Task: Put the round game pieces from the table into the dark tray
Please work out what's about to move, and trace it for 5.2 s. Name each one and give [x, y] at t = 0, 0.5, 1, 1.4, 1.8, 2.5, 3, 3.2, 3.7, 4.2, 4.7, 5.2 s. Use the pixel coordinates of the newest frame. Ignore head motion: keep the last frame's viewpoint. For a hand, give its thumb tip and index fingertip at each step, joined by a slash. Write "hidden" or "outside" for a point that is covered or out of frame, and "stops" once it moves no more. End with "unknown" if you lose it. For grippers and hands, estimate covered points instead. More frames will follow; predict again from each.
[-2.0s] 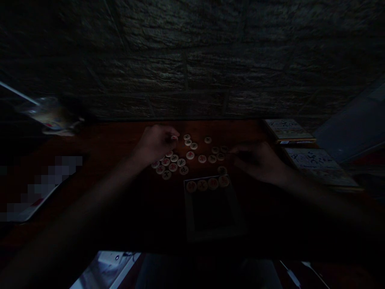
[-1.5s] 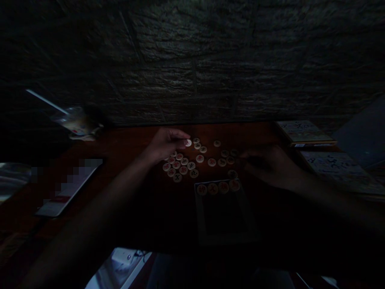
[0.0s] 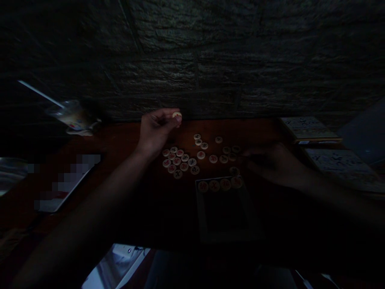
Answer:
round wooden game piece: [177, 116] [190, 144] hidden hidden hidden hidden hidden hidden hidden hidden hidden hidden
round wooden game piece with red character: [201, 155] [201, 155] [202, 155] [200, 150] [209, 140] [217, 146] [219, 149] [219, 149] [219, 147] [223, 148] [225, 149] [219, 147]
left hand: [184, 117]/[181, 112] [193, 143]/[194, 142] [205, 154]/[205, 153] [204, 153]/[205, 151] [213, 142]/[213, 133] [222, 151]/[222, 147] [222, 153]/[221, 143] [223, 155]/[224, 143] [224, 156]/[224, 142] [225, 159]/[225, 145] [226, 160]/[227, 146] [223, 154]/[225, 140]
right hand: [242, 161]/[238, 164] [243, 161]/[237, 164] [242, 161]/[238, 165] [243, 160]/[238, 163] [237, 138]/[234, 143] [218, 148]/[218, 146] [216, 147]/[218, 148] [215, 151]/[220, 146] [216, 146]/[216, 151] [215, 153]/[219, 149] [214, 155]/[221, 153] [219, 146]/[217, 143]

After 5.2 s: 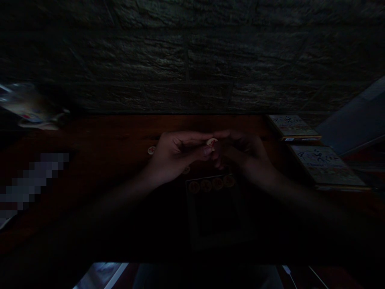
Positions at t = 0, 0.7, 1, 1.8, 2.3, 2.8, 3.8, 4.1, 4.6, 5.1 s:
left hand: [216, 151]/[217, 137] [211, 140]/[211, 137] [212, 139]/[211, 137] [214, 145]/[214, 136] [216, 146]/[210, 138] [213, 144]/[215, 139] [216, 153]/[215, 145] [217, 152]/[216, 145] stops
right hand: [212, 143]/[209, 140] [211, 143]/[210, 140] [208, 153]/[209, 139] [210, 152]/[209, 137] [210, 154]/[207, 138] stops

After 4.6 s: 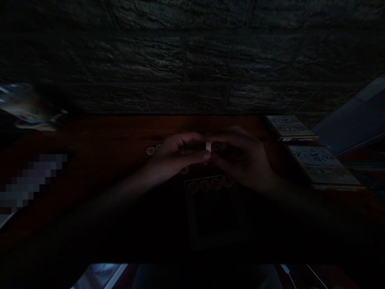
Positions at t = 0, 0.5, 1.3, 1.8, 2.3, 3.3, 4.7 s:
left hand: [215, 157]/[213, 144] [214, 154]/[214, 142] [214, 155]/[214, 142] [215, 155]/[214, 147] [210, 143]/[212, 139] [214, 147]/[211, 144] [210, 144]/[209, 142]
right hand: [209, 157]/[205, 141] [208, 157]/[206, 140] [209, 157]/[205, 141] [208, 158]/[204, 144] [207, 156]/[204, 137] [208, 146]/[207, 154] [206, 149]/[206, 149]

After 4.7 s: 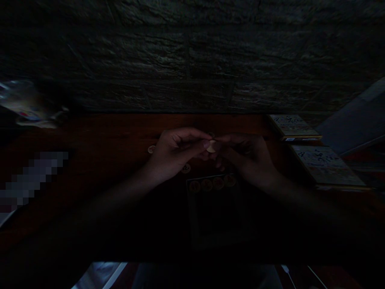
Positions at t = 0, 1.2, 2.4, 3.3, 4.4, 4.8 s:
round wooden game piece with red character: [211, 146] [211, 145] hidden hidden hidden [196, 200]
left hand: [213, 143]/[212, 140] [212, 140]/[213, 139] [205, 136]/[208, 138] [208, 137]/[209, 141] [170, 106]/[176, 110] [170, 121]/[175, 121]
right hand: [209, 148]/[208, 148] [209, 155]/[208, 141] [208, 203]/[198, 210] [207, 202]/[197, 207] [204, 193]/[207, 198] [219, 145]/[223, 156]

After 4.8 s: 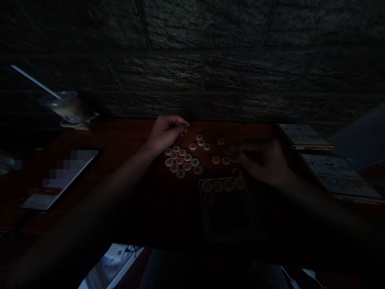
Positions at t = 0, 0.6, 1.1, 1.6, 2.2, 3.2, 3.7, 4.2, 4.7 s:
round wooden game piece with dark character: [176, 149] [176, 149] [176, 148] [180, 147] [185, 142] [185, 142] [185, 142] hidden hidden
round wooden game piece with red character: [174, 156] [174, 156] [174, 156] [175, 154] hidden hidden [172, 158] [205, 149] [226, 146]
left hand: [186, 127]/[190, 127] [188, 137]/[191, 137] [177, 156]/[180, 146] [177, 157]/[179, 144] [183, 141]/[184, 140] [173, 158]/[170, 155] [172, 154]/[168, 160] [210, 142]/[216, 129] [226, 147]/[217, 138]
right hand: [230, 150]/[233, 161] [233, 143]/[237, 157] [232, 143]/[235, 157] [231, 144]/[234, 158] [231, 146]/[231, 157] [229, 147]/[232, 158] [229, 148]/[237, 161] [231, 144]/[235, 159] [224, 151]/[222, 155]

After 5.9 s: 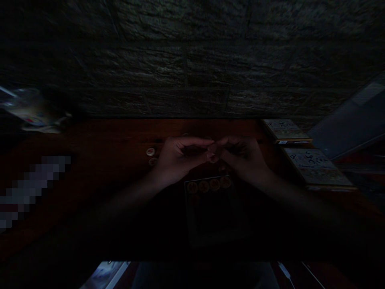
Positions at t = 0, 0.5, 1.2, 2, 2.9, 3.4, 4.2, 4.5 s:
left hand: [217, 155]/[216, 144] [215, 148]/[212, 147] [217, 156]/[215, 143] [216, 149]/[214, 144] [216, 153]/[217, 142] [213, 144]/[217, 140] [214, 152]/[212, 141] [215, 144]/[205, 140]
right hand: [207, 148]/[211, 155] [209, 154]/[208, 157] [207, 152]/[209, 154] [206, 159]/[211, 154] [212, 143]/[214, 154] [209, 151]/[210, 149] [209, 152]/[212, 141] [206, 157]/[211, 142]

